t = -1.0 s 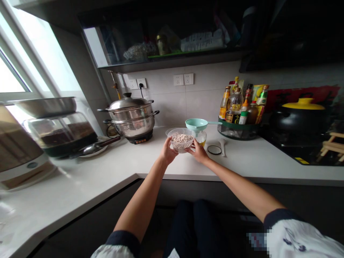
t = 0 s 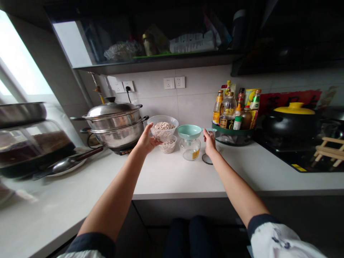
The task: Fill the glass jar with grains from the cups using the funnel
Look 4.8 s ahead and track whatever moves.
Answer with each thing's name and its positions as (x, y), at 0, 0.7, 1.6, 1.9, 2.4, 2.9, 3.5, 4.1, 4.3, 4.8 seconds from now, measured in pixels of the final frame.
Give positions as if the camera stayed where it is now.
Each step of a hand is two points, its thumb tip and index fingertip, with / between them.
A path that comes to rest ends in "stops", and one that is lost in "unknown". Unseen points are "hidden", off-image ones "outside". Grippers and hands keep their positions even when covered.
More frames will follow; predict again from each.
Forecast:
clear plastic cup of grains: (163, 128) (171, 121) (175, 120) stops
left hand: (153, 125)/(156, 127) (165, 114)/(165, 118) (174, 111)/(172, 114) (176, 111)/(173, 112) (175, 111)/(172, 112) (176, 112)/(171, 111) stops

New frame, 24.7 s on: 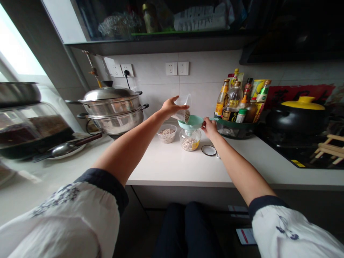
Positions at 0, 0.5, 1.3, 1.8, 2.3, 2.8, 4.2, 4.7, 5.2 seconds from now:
left hand: (189, 108)/(178, 96) (189, 108)/(177, 96) (188, 108)/(177, 97) (187, 107)/(175, 97) (180, 102)/(168, 99) (176, 100)/(165, 100) (185, 104)/(173, 96) (188, 108)/(177, 96) (189, 110)/(179, 97)
right hand: (203, 118)/(206, 121) (203, 118)/(206, 121) (203, 118)/(206, 121) (203, 118)/(206, 121) (203, 117)/(206, 118) (200, 113)/(204, 114) (203, 119)/(206, 121) stops

